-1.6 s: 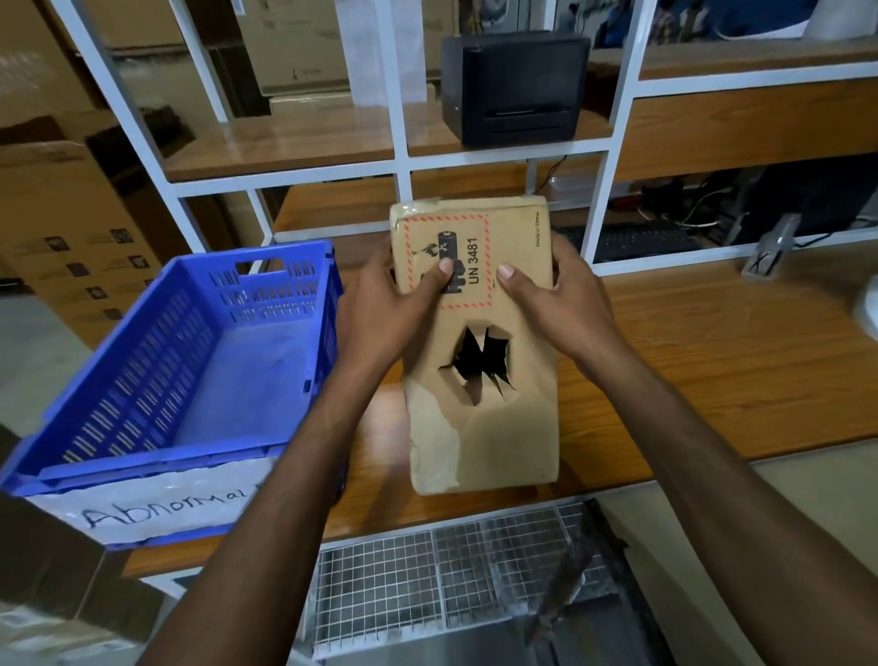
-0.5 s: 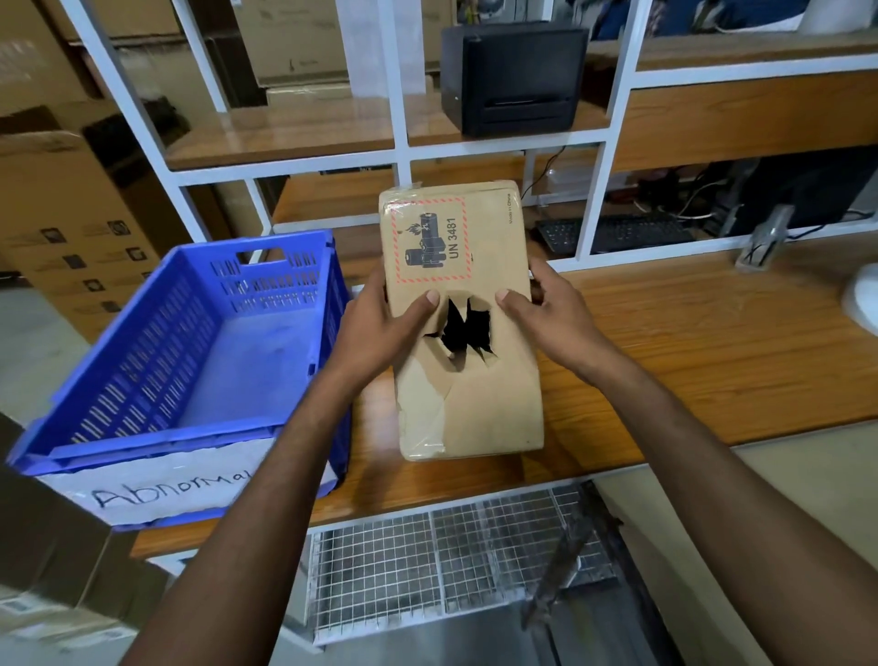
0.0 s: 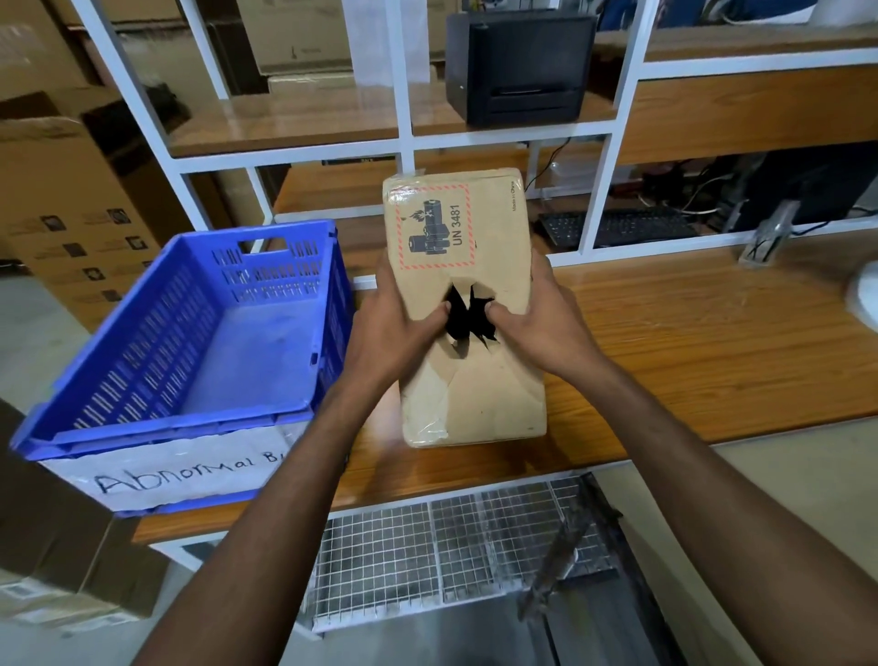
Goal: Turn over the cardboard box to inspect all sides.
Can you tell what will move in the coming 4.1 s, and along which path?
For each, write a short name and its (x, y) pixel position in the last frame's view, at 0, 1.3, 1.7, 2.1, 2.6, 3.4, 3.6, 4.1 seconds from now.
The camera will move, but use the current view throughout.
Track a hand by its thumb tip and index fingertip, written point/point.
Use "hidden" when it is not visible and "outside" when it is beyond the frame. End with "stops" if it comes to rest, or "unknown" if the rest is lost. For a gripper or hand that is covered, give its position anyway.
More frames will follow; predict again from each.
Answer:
cardboard box with a torn hole and UN 3481 mark: (465, 308) (466, 302) (464, 290) (470, 322) (469, 342) (484, 340) (486, 336) (495, 320)
left hand: (449, 301)/(399, 253) (461, 356)/(404, 271) (457, 356)/(398, 281) (457, 346)/(429, 287) (462, 343)/(432, 292) (458, 312)/(433, 280) (464, 305)/(438, 280) (470, 310)/(439, 256)
right hand: (489, 304)/(516, 241) (483, 353)/(517, 268) (486, 346)/(515, 281) (491, 332)/(515, 279) (489, 336)/(518, 285) (505, 303)/(546, 245) (506, 298)/(543, 247) (516, 312)/(564, 221)

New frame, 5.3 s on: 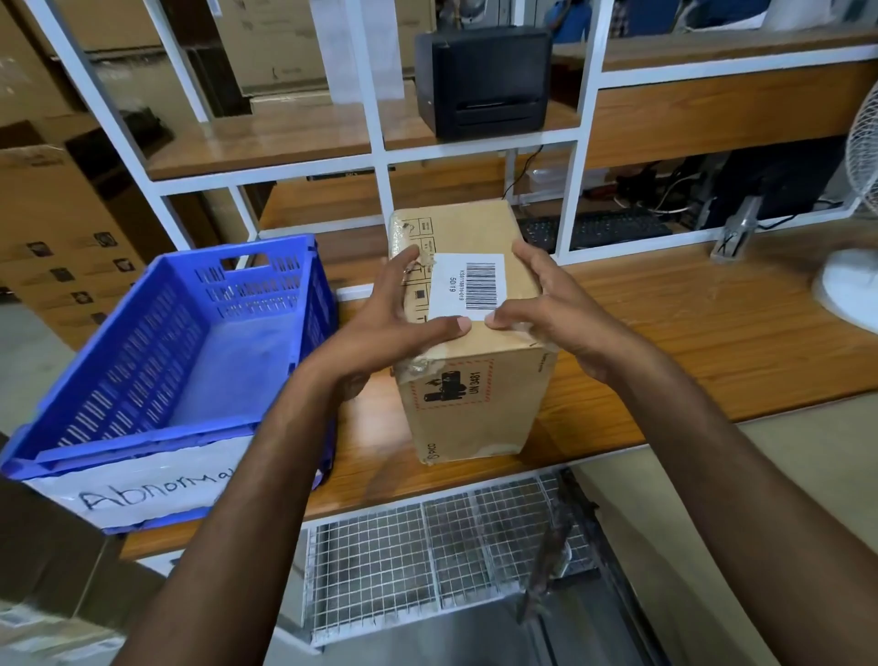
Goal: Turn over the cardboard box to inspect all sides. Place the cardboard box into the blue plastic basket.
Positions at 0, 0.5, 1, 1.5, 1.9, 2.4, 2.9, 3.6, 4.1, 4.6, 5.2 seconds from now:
cardboard box with a torn hole and UN 3481 mark: (469, 332) (467, 334) (468, 336) (468, 340) (482, 332) (481, 334) (481, 326) (431, 176) (186, 92) (116, 187) (140, 251)
left hand: (465, 325)/(422, 245) (461, 316)/(434, 265) (465, 329)/(435, 269) (462, 321)/(432, 271) (416, 289)/(390, 267) (461, 304)/(386, 234) (421, 235)/(396, 230) (366, 189)/(291, 121) (96, 117)/outside (37, 196)/outside (76, 255)/(3, 207)
right hand: (488, 318)/(512, 243) (493, 305)/(505, 253) (485, 317)/(500, 259) (482, 322)/(503, 264) (511, 305)/(517, 260) (472, 340)/(562, 264) (472, 351)/(560, 273) (466, 219)/(573, 94) (255, 154)/(329, 7) (169, 219)/(186, 107) (187, 263)/(199, 175)

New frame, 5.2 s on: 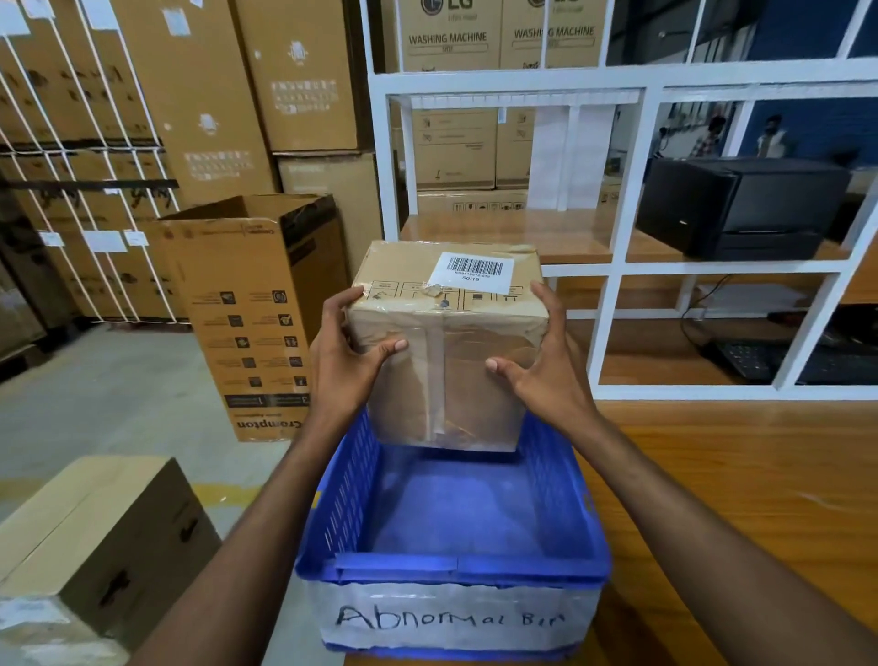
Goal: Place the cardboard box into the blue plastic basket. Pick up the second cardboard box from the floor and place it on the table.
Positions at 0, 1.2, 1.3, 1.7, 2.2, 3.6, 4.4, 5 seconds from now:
cardboard box with a torn hole and UN 3481 mark: (446, 343) (443, 370) (444, 369) (444, 370) (444, 371) (454, 358) stops
left hand: (401, 342)/(357, 290) (389, 349)/(371, 304) (390, 345)/(372, 303) (386, 351)/(373, 308) (391, 355)/(368, 311) (409, 409)/(392, 367) (10, 527)/(14, 507) outside
right hand: (490, 362)/(536, 282) (485, 383)/(519, 323) (484, 380)/(516, 331) (485, 388)/(520, 341) (475, 408)/(505, 389) (451, 411)/(453, 379) (102, 520)/(110, 490) outside

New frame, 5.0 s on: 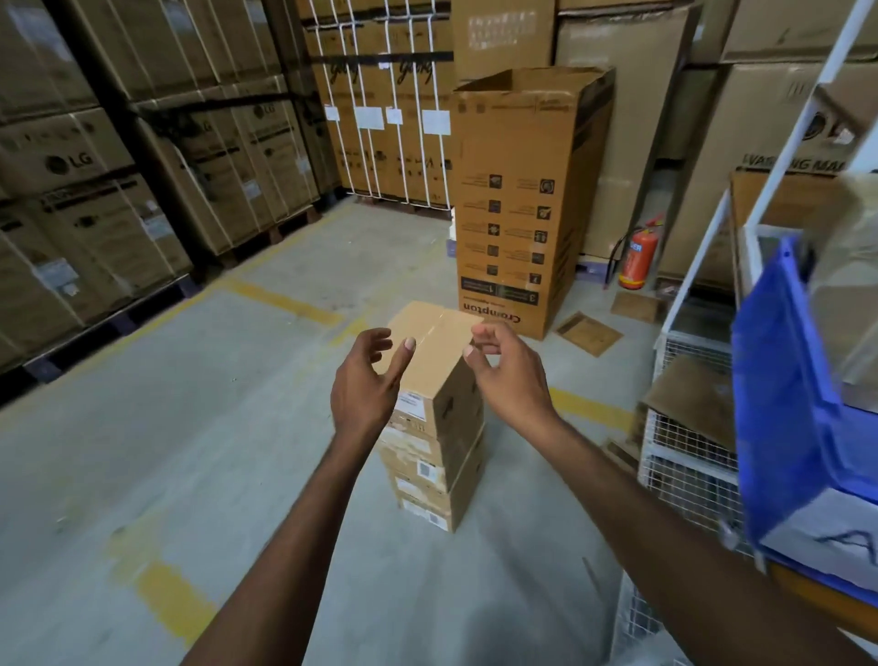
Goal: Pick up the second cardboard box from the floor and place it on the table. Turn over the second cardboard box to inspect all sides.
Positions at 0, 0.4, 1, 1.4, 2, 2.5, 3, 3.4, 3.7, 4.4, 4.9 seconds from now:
taped cardboard box with two white labels: (434, 368) (434, 368) (429, 363) (433, 360) (450, 325) (533, 329) (862, 375) outside outside outside outside
left hand: (409, 337)/(389, 333) (369, 338)/(357, 322) (394, 344)/(376, 333) (399, 338)/(372, 327) (429, 335)/(368, 320) (529, 400)/(412, 351) outside/(748, 431) unknown
right hand: (467, 348)/(473, 333) (410, 348)/(430, 329) (425, 364)/(459, 343) (436, 363)/(467, 340) (477, 369)/(512, 328) (605, 447)/(695, 357) outside unknown

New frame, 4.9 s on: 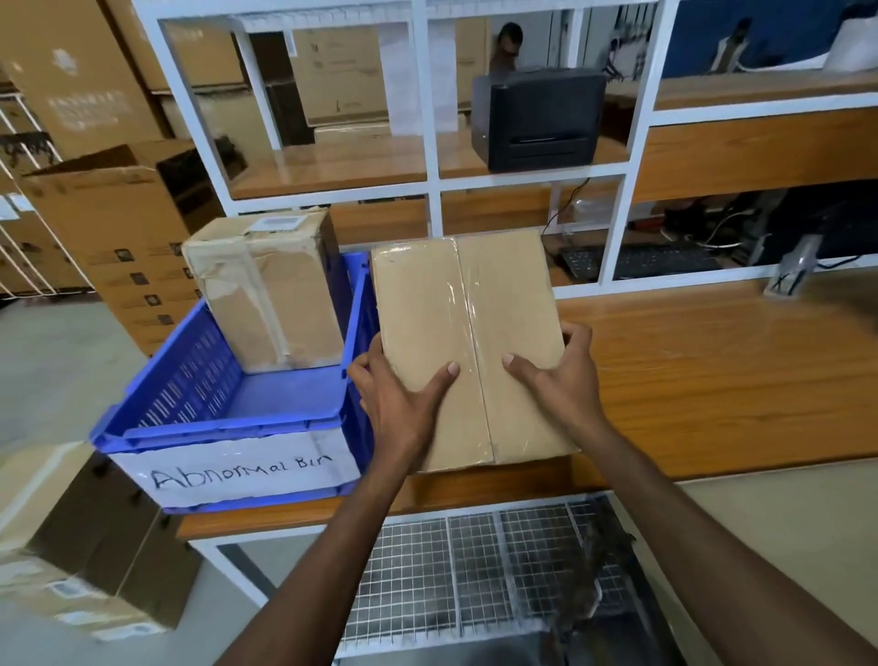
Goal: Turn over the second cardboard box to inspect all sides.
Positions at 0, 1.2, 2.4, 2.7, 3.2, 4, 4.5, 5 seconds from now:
taped cardboard box with two white labels: (472, 350) (487, 368) (488, 358) (485, 350) (482, 342) (482, 335) (481, 329) (478, 323)
left hand: (460, 365)/(386, 334) (439, 268)/(392, 284) (464, 306)/(394, 270) (463, 301)/(396, 272) (462, 327)/(400, 295) (483, 380)/(397, 309) (480, 376)/(401, 304) (477, 409)/(410, 323)
right hand: (505, 359)/(555, 326) (518, 263)/(553, 257) (513, 301)/(558, 266) (508, 294)/(554, 263) (512, 319)/(552, 286) (512, 370)/(555, 312) (511, 365)/(549, 315) (512, 391)/(553, 330)

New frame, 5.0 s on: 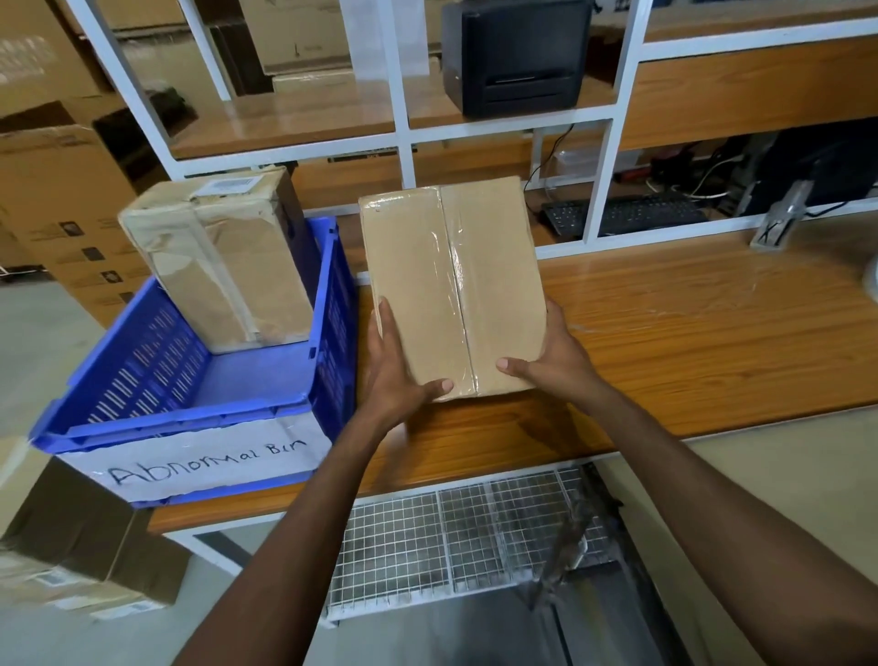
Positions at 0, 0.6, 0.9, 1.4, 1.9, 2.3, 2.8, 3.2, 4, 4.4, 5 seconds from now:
taped cardboard box with two white labels: (457, 291) (461, 287) (468, 310) (467, 328) (477, 303) (464, 301) (458, 297) (455, 296) (463, 312) (475, 356) (466, 356)
left hand: (458, 384)/(381, 295) (453, 346)/(393, 276) (438, 305)/(390, 272) (431, 302)/(369, 258) (431, 263)/(375, 239) (433, 280)/(353, 238) (442, 323)/(351, 231) (434, 300)/(363, 228) (442, 311)/(390, 238) (429, 244)/(391, 237) (433, 248)/(382, 231)
right hand: (495, 363)/(538, 295) (500, 336)/(538, 264) (507, 294)/(538, 258) (506, 279)/(558, 234) (516, 248)/(571, 216) (494, 277)/(542, 214) (505, 289)/(544, 216) (493, 275)/(546, 220) (498, 281)/(538, 208) (506, 245)/(529, 218) (487, 242)/(523, 206)

